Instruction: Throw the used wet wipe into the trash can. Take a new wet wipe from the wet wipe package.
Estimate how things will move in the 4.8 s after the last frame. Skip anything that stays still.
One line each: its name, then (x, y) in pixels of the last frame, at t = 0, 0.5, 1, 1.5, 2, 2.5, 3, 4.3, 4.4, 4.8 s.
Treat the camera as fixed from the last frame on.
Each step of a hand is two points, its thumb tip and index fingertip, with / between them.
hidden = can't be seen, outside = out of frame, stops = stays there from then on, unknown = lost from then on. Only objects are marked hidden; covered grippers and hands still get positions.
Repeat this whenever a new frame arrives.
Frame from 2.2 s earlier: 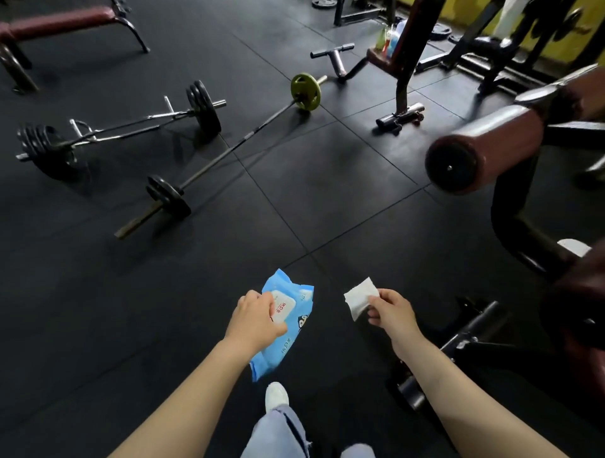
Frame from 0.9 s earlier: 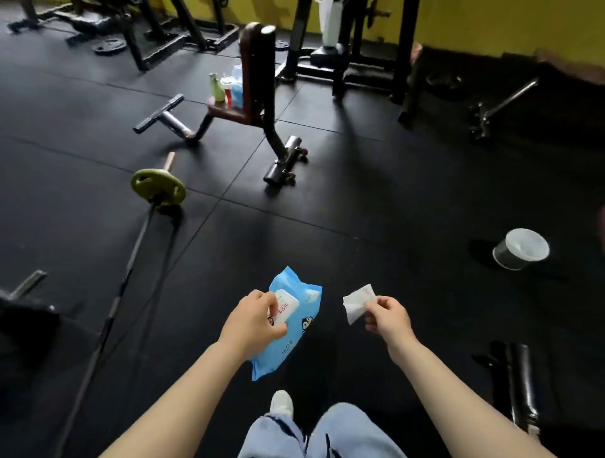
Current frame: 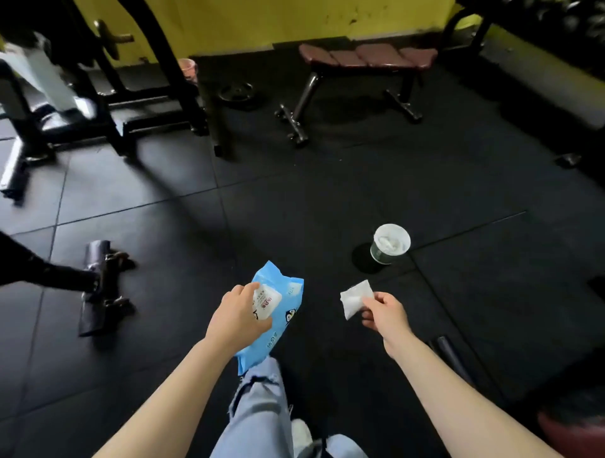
small folded used white wet wipe: (355, 298) (381, 214) (414, 181) hidden hidden hidden hidden hidden hidden hidden
blue penguin wet wipe package: (272, 312) (305, 188) (358, 147) (398, 127) (442, 122) (506, 129) (541, 140) (532, 133) (530, 133) (539, 123)
left hand: (272, 315)/(258, 280) (301, 189)/(303, 169) (354, 148)/(358, 134) (394, 128)/(399, 118) (440, 121)/(450, 117) (505, 127)/(517, 120) (538, 124)/(533, 133) (532, 125)/(528, 128) (530, 124)/(527, 126) (532, 117)/(530, 124)
right hand: (366, 302)/(365, 300) (387, 217)/(390, 218) (416, 187)/(418, 186) (438, 169)/(444, 173) (457, 129)/(448, 142) (521, 130)/(517, 132) (573, 143)/(563, 145) (552, 151)/(555, 143) (552, 156)/(559, 148) (547, 135)/(549, 136)

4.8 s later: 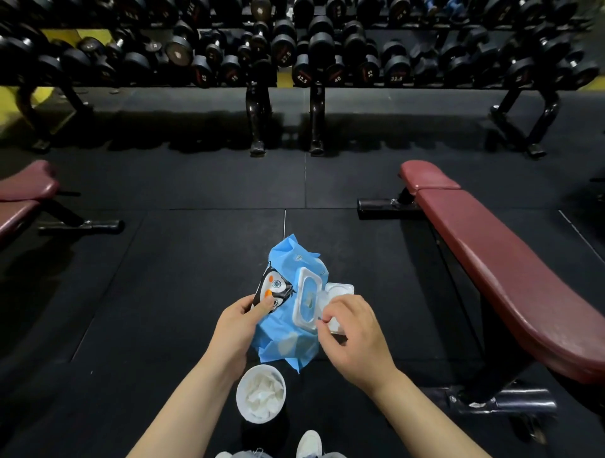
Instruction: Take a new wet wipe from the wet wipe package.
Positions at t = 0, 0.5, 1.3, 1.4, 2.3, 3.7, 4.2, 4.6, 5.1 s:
blue penguin wet wipe package: (292, 304) (290, 304) (293, 310) (294, 310) (297, 299) (289, 289) (286, 291) (288, 289) (281, 295)
fresh white wet wipe: hidden hidden hidden hidden (322, 300) (315, 285) (314, 286) (318, 286) (311, 294)
left hand: (274, 298)/(278, 301) (272, 298)/(277, 299) (278, 301)/(283, 304) (280, 301)/(286, 303) (276, 295)/(283, 297) (270, 287)/(274, 287) (267, 288)/(271, 285) (268, 287)/(272, 284) (264, 291)/(268, 288)
right hand: (323, 321)/(326, 321) (314, 308)/(313, 300) (315, 310)/(318, 311) (317, 310)/(318, 310) (334, 294)/(330, 300) (318, 294)/(317, 298) (324, 285)/(322, 287) (336, 283)/(331, 288) (324, 285)/(323, 289)

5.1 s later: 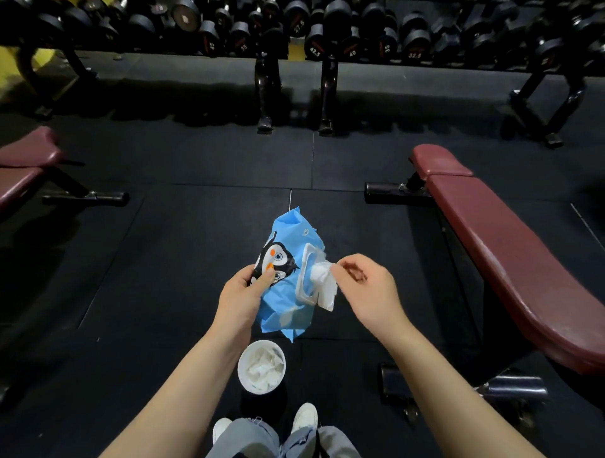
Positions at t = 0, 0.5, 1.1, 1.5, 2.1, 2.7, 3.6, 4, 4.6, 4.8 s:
blue penguin wet wipe package: (290, 274) (293, 275) (291, 271) (282, 269) (287, 272) (287, 286) (291, 287) (290, 290) (288, 292) (288, 296)
fresh white wet wipe: (321, 274) (323, 275) (338, 258) (435, 251) (378, 328) (354, 321) (352, 326) (350, 327) (350, 335) (362, 336)
left hand: (274, 269)/(278, 266) (277, 269)/(281, 268) (269, 266)/(273, 267) (264, 265)/(269, 266) (267, 267)/(273, 266) (267, 273)/(277, 286) (293, 284)/(280, 277) (295, 280)/(287, 286) (290, 286)/(277, 281) (276, 286)/(276, 286)
right hand: (336, 266)/(334, 270) (329, 278)/(329, 279) (374, 244)/(371, 246) (469, 197)/(466, 195) (357, 270)/(357, 279) (333, 277)/(329, 286) (325, 271)/(318, 278) (323, 269)/(311, 273) (322, 270)/(332, 288) (324, 273)/(334, 290)

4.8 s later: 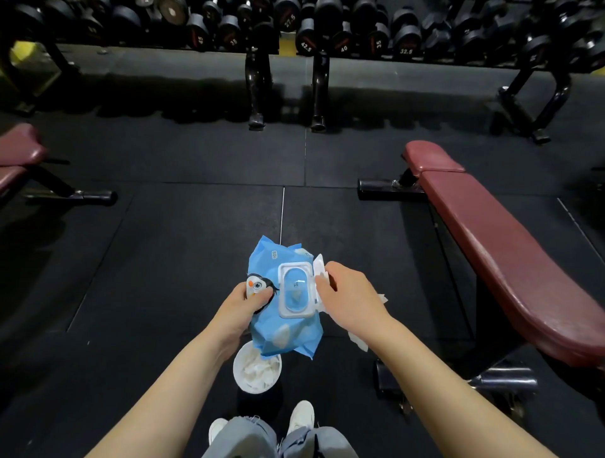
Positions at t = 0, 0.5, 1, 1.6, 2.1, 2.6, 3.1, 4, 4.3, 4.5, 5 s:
blue penguin wet wipe package: (285, 297) (286, 286) (286, 279) (290, 281) (303, 285) (306, 312) stops
fresh white wet wipe: (360, 336) (349, 349) (352, 341) (372, 319) (350, 340) (366, 298) (353, 304) (343, 296) (343, 300) (336, 295) (333, 299)
left hand: (272, 286)/(272, 286) (274, 282)/(269, 275) (277, 274)/(271, 269) (279, 274)/(276, 270) (290, 275)/(287, 272) (319, 291)/(321, 277) (347, 288)/(344, 293) (315, 286)/(319, 284) (316, 298)/(316, 271) (309, 293)/(312, 266) (310, 290)/(314, 280)
right hand: (321, 272)/(332, 290) (312, 279)/(323, 293) (307, 291)/(323, 285) (305, 285)/(310, 287) (320, 290)/(324, 292) (372, 288)/(366, 275) (366, 289)/(365, 278) (366, 285)/(355, 284) (366, 290)/(354, 289) (368, 293)/(374, 272) (360, 301)/(354, 288)

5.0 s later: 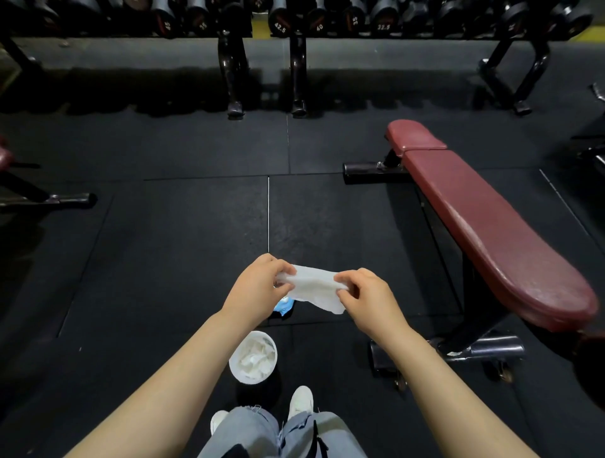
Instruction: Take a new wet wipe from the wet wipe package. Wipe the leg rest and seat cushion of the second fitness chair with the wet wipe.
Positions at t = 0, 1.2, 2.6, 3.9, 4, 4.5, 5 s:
fresh white wet wipe: (315, 287) (343, 300) outside outside outside outside outside
left hand: (290, 279)/(294, 270) (323, 243)/(341, 276) outside unknown
right hand: (342, 286)/(335, 275) (352, 284)/(347, 289) outside outside outside outside outside

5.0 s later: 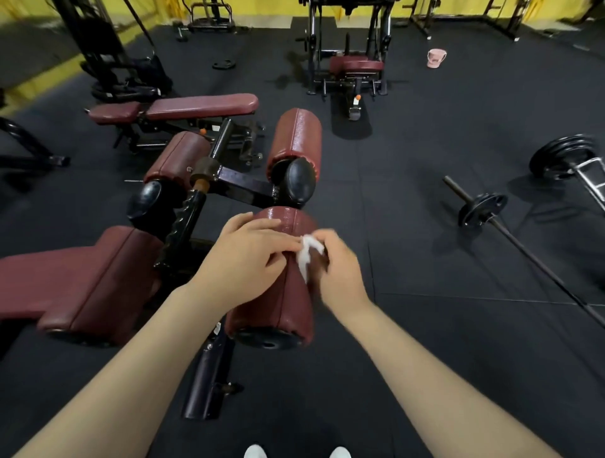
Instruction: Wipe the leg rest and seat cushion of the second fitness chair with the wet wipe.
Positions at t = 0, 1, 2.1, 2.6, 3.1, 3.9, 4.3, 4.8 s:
fresh white wet wipe: (309, 253) (272, 280) (288, 207) (274, 231) (281, 236) (287, 212) (275, 220) (260, 233)
left hand: (276, 253)/(302, 249) (226, 272)/(252, 243) (219, 281)/(243, 252) (218, 279)/(243, 251) (221, 282)/(243, 254) (226, 278)/(248, 271) (219, 276)/(242, 256) (222, 278)/(243, 258)
right hand: (312, 252)/(308, 249) (288, 267)/(280, 259) (301, 209)/(301, 211) (289, 228)/(284, 225) (297, 236)/(292, 235) (301, 214)/(295, 209) (297, 223)/(291, 221) (278, 228)/(272, 231)

